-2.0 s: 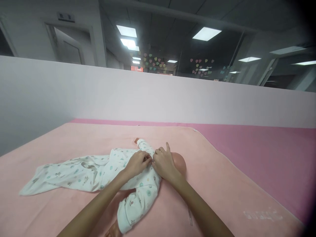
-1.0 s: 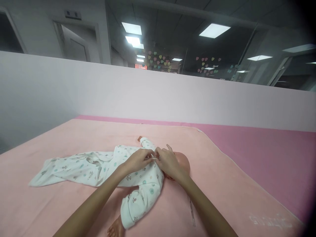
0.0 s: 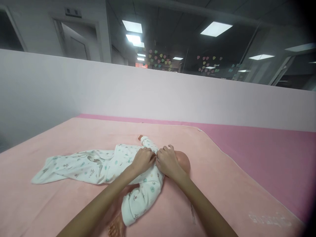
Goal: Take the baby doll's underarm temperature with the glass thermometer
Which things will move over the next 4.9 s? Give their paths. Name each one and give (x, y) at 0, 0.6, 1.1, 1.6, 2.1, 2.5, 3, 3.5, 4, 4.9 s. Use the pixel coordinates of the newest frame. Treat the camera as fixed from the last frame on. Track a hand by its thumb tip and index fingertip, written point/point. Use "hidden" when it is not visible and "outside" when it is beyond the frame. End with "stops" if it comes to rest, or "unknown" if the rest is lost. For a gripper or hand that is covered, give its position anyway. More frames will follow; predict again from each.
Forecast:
white patterned baby onesie: (125, 166) (125, 165) (125, 168) (125, 169) (123, 170) (123, 171) (123, 171) (123, 171) (122, 171) (119, 171)
left hand: (155, 156)/(154, 162) (155, 154)/(157, 158) (147, 158)/(151, 157) (143, 155)/(145, 157) (143, 156)/(146, 154) (144, 155)/(146, 153) (143, 155)/(146, 151) (145, 154)/(145, 156) (133, 158)/(139, 155) (128, 156)/(132, 154)
right hand: (159, 157)/(159, 159) (159, 155)/(159, 159) (160, 158)/(157, 159) (144, 160)/(144, 161) (145, 159)/(144, 158) (145, 159)/(144, 158) (146, 159)/(143, 161) (145, 158)/(143, 156) (146, 160)/(142, 161) (132, 158)/(132, 161)

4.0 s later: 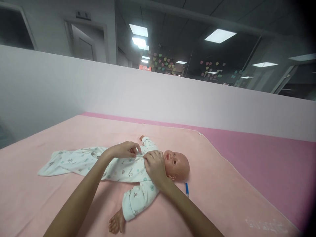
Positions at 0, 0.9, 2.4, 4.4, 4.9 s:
glass thermometer with blue cap: (188, 197) (188, 197) (188, 197) (194, 200) (189, 152)
left hand: (136, 156)/(141, 154) (131, 154)/(134, 153) (130, 155)/(134, 152) (148, 141)/(149, 142) (155, 138)/(154, 138)
right hand: (147, 159)/(143, 159) (134, 156)/(134, 159) (132, 156)/(130, 158) (200, 214)/(195, 202) (199, 159)/(195, 157)

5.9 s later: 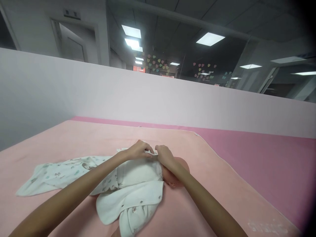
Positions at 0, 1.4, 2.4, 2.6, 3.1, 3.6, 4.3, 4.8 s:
white patterned baby onesie: (121, 180) (120, 172) (120, 176) (120, 172) stops
left hand: (151, 157)/(153, 155) (141, 176)/(142, 180) (146, 159)/(145, 156) (154, 161)/(155, 157) (154, 149)/(157, 152) (155, 151)/(157, 152) (154, 151)/(155, 153) (151, 149)/(152, 151)

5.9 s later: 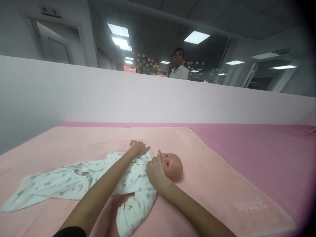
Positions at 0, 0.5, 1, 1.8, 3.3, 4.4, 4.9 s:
right hand: (152, 170)/(150, 168) (152, 170)/(152, 169) (152, 170)/(152, 168) (154, 162)/(151, 163) (170, 149)/(161, 152) (169, 151)/(160, 157) (169, 150)/(163, 153)

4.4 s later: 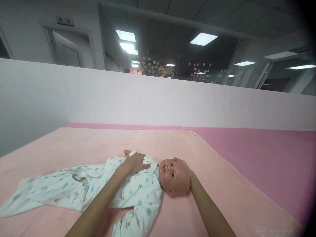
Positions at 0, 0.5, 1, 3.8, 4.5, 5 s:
left hand: (150, 165)/(146, 158) (150, 165)/(146, 158) (150, 165)/(146, 159) (136, 153)/(142, 153) (132, 157)/(134, 158) (127, 164)/(130, 159)
right hand: (173, 158)/(164, 164) (174, 157)/(166, 160) (173, 158)/(167, 163) (139, 166)/(139, 166) (161, 135)/(158, 140) (142, 167)/(145, 168)

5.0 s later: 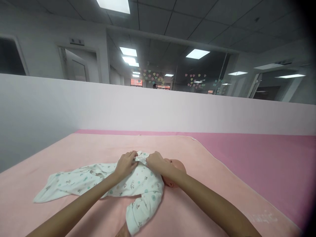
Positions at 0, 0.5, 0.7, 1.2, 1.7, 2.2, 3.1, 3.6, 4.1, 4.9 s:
left hand: (136, 161)/(138, 157) (130, 160)/(130, 161) (129, 155)/(130, 160) (128, 168)/(129, 162) (122, 172)/(126, 173) (147, 158)/(150, 146) (145, 148)/(147, 147) (140, 146)/(144, 142) (140, 146)/(141, 143) (148, 152)/(149, 147)
right hand: (147, 164)/(150, 165) (153, 163)/(153, 166) (154, 163)/(154, 166) (154, 164)/(154, 166) (156, 169)/(157, 170) (156, 139)/(154, 144) (166, 146)/(166, 149) (167, 148)/(166, 145) (168, 147)/(169, 144) (175, 152)/(176, 151)

